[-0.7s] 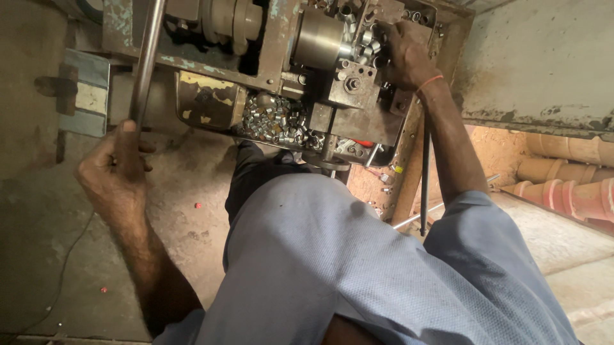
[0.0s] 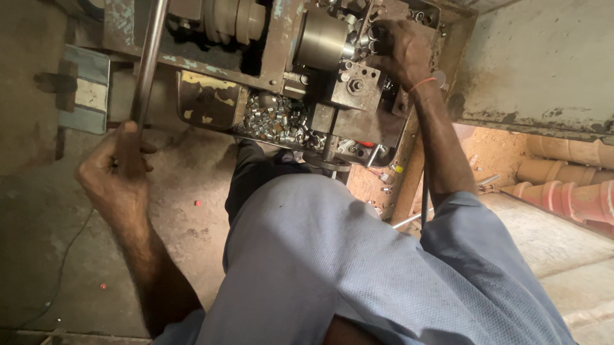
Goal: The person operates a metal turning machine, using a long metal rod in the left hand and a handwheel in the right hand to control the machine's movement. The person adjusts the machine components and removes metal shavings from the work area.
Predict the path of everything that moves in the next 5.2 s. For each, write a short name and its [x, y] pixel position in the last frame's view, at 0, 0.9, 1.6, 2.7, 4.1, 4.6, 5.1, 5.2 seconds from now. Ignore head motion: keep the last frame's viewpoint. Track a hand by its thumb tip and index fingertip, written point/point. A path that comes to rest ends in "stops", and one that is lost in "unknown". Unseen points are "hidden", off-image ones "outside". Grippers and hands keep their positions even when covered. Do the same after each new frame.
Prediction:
long steel lever rod: [149, 62] [128, 41] [124, 35] [118, 34] stops
pile of shiny metal rings and shavings: [361, 40] [355, 46] [346, 42] [342, 42] hidden hidden hidden hidden
left hand: [130, 120]/[147, 144] [103, 118]/[125, 137] [99, 118]/[121, 138] [96, 120]/[119, 138] [93, 123]/[116, 140] stops
right hand: [368, 64]/[381, 22] [373, 74]/[375, 28] [357, 67]/[364, 35] [344, 67]/[359, 31] [342, 59]/[337, 41] [336, 44]/[329, 34] [339, 48]/[334, 35] [343, 46]/[330, 31]

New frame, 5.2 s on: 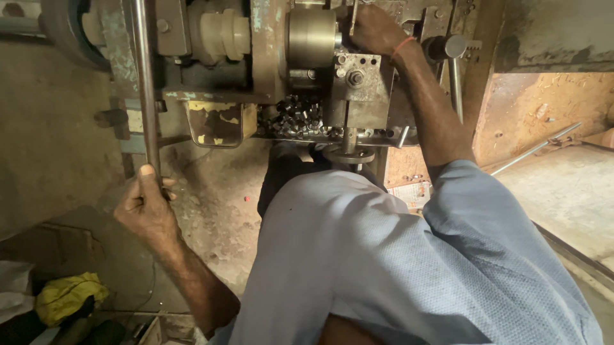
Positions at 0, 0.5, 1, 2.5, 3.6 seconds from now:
long steel lever rod: [146, 87] [152, 92] [149, 98] [149, 87] [114, 67]
left hand: [145, 167]/[164, 175] [146, 161]/[161, 165] [156, 167]/[167, 172] [168, 187]/[167, 161] [154, 176]/[144, 159]
right hand: [353, 26]/[336, 14] [404, 92]/[411, 92] [302, 111]/[295, 95] [294, 54]/[293, 35] [368, 40]/[391, 8]

